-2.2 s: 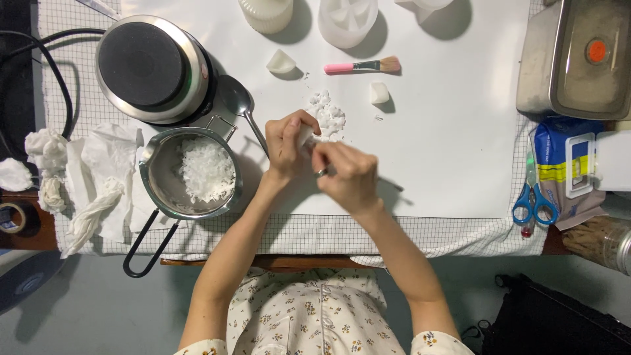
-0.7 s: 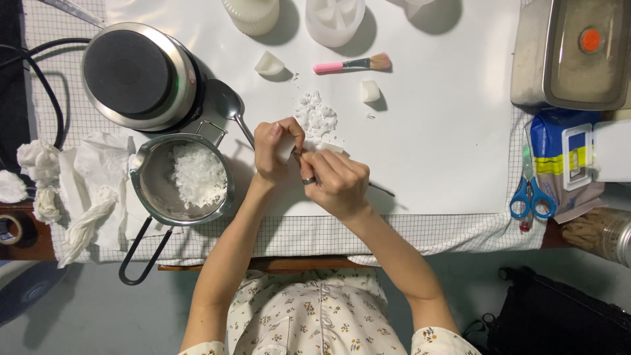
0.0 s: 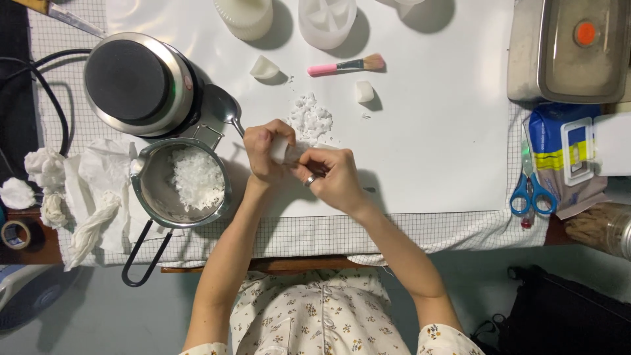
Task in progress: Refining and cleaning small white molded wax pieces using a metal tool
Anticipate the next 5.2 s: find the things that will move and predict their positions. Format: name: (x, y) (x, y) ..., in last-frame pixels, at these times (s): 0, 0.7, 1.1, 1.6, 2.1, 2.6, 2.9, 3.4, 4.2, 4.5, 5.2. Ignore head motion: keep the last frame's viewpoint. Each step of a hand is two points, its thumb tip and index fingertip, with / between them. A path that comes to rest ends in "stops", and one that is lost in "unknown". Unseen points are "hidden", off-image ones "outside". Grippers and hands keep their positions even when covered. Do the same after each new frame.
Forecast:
metal sculpting tool: (330, 173) (331, 178) (340, 159) (372, 147) (361, 142) (354, 141) (360, 141) (395, 170) (321, 181) (318, 188) (334, 171)
small white wax piece: (279, 148) (278, 148) (267, 133) (271, 126) (281, 109) (286, 114) (287, 114) (303, 131) (288, 133) (292, 136) (293, 136)
left hand: (271, 129)/(296, 146) (246, 121)/(298, 144) (228, 117)/(291, 121) (258, 106)/(283, 111) (293, 114)/(293, 82) (295, 114)/(301, 97) (291, 114)/(299, 95) (323, 131)/(303, 115) (308, 121)/(293, 128) (312, 124)/(297, 132) (314, 124)/(297, 133)
right hand: (293, 167)/(301, 173) (290, 164)/(294, 171) (304, 149)/(311, 155) (326, 123)/(335, 139) (340, 121)/(336, 119) (340, 122)/(336, 119) (341, 121)/(335, 116) (374, 175)/(379, 154) (297, 179)/(295, 170) (301, 171)/(293, 169) (305, 167)/(301, 165)

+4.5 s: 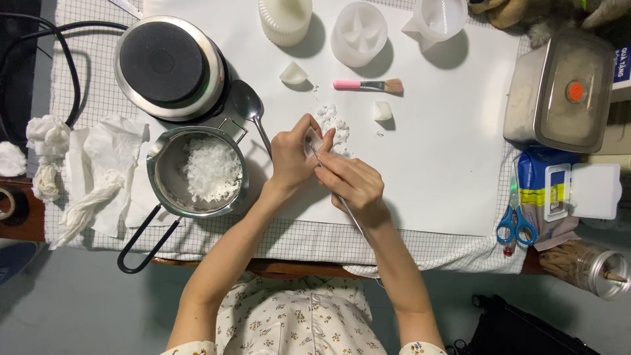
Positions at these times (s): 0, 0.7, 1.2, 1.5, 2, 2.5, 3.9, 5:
metal sculpting tool: (339, 193) (358, 180) (354, 184) (348, 178) (389, 176) (361, 184) (409, 154) (404, 168)
left hand: (335, 133)/(318, 139) (335, 133)/(317, 139) (334, 128)/(317, 137) (344, 140)/(324, 142) (339, 135)/(322, 136) (335, 137)/(323, 134) (329, 123)/(318, 121) (339, 135)/(335, 127)
right hand: (325, 175)/(315, 173) (332, 172)/(325, 169) (336, 176)/(325, 167) (337, 167)/(327, 163) (359, 167)/(352, 159) (339, 177)/(333, 166) (384, 142)/(369, 147) (380, 153)/(376, 151)

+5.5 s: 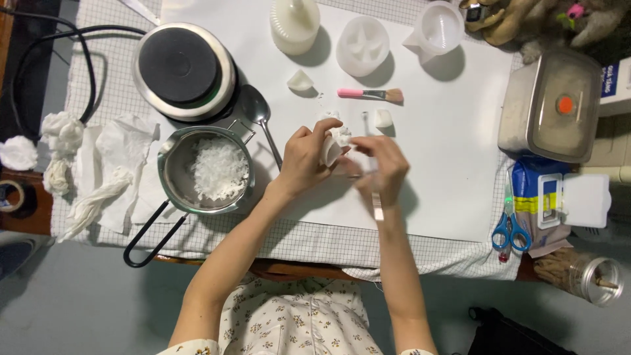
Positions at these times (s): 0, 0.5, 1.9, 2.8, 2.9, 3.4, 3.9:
metal sculpting tool: (373, 170) (432, 151) (428, 161) (419, 153) (424, 161) (410, 173) (406, 190)
small white wax piece: (330, 150) (409, 131) (400, 130) stops
small white wax piece: (341, 163) (340, 161) (333, 136) (329, 145) (329, 150) (332, 156) (331, 161)
left hand: (339, 158)/(339, 123) (342, 159)/(341, 148) (340, 137)/(348, 124) (353, 154)/(346, 144) (355, 155)/(344, 150) (359, 168)/(343, 155) (354, 168)/(338, 160)
right hand: (339, 151)/(350, 141) (420, 129)/(421, 129) (426, 163)/(415, 144) (428, 157)/(399, 140) (429, 165)/(385, 154) (380, 171)/(376, 165) (379, 189)/(371, 180)

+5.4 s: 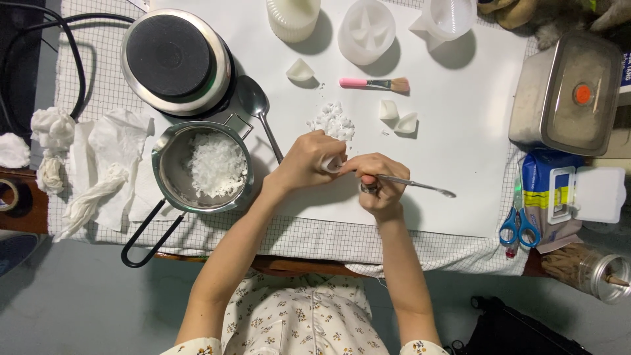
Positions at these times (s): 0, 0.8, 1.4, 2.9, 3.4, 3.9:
metal sculpting tool: (392, 179) (401, 179) (401, 170) (418, 169) (409, 171) (405, 173)
left hand: (349, 168)/(341, 166) (345, 168)/(336, 165) (345, 170)/(335, 166) (357, 183)/(339, 172) (357, 179)/(337, 167) (354, 184)/(337, 170)
right hand: (364, 184)/(356, 181) (371, 181)/(360, 173) (371, 174)/(358, 174) (387, 171)/(370, 168) (379, 175)/(366, 173) (374, 177)/(358, 173)

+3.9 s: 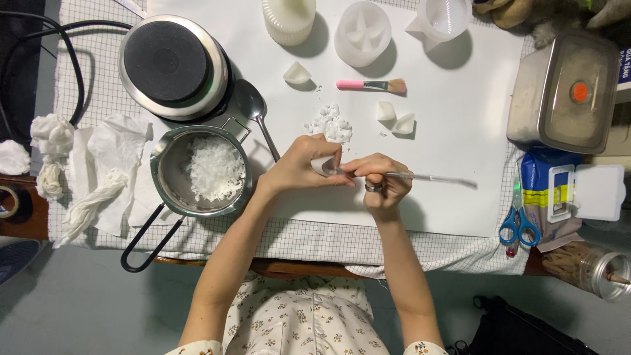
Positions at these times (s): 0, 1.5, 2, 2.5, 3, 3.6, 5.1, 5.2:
metal sculpting tool: (402, 176) (428, 165) (411, 167) (417, 169) (383, 180) (381, 169) (400, 128) (391, 150)
small white wax piece: (324, 166) (320, 132) (324, 141) (322, 125) (329, 142) (322, 146) (328, 128) (324, 132)
left hand: (352, 186)/(334, 173) (348, 151)/(332, 112) (339, 134)/(344, 150) (335, 133)/(338, 103) (348, 150)/(349, 131) (344, 149)/(340, 143) (326, 141)/(337, 105) (331, 133)/(329, 121)
right hand: (372, 180)/(356, 176) (414, 158)/(391, 155) (387, 161)/(371, 155) (400, 159)/(390, 148) (360, 169)/(355, 159) (359, 162)/(344, 161) (397, 139)/(386, 126) (385, 144)/(378, 122)

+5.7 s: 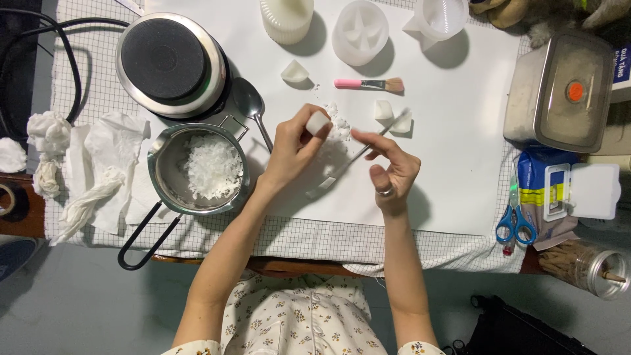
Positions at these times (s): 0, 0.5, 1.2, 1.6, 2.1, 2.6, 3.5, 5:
metal sculpting tool: (364, 150) (357, 154) (337, 175) (333, 172) (337, 175) (335, 177) (314, 185) (320, 182)
small white wax piece: (317, 123) (323, 132) (304, 135) (299, 136) (304, 144) stops
left hand: (331, 127)/(330, 119) (337, 133)/(338, 105) (300, 110)/(323, 132) (297, 115)/(315, 127) (291, 111)/(321, 151) (327, 125)/(324, 138) (296, 111)/(309, 148) (286, 106)/(310, 151)
right hand: (370, 171)/(360, 136) (354, 147)/(350, 134) (324, 168)/(317, 156) (326, 169)/(314, 156) (325, 169)/(317, 158) (318, 166)/(323, 180) (301, 175)/(296, 178) (305, 172)/(299, 175)

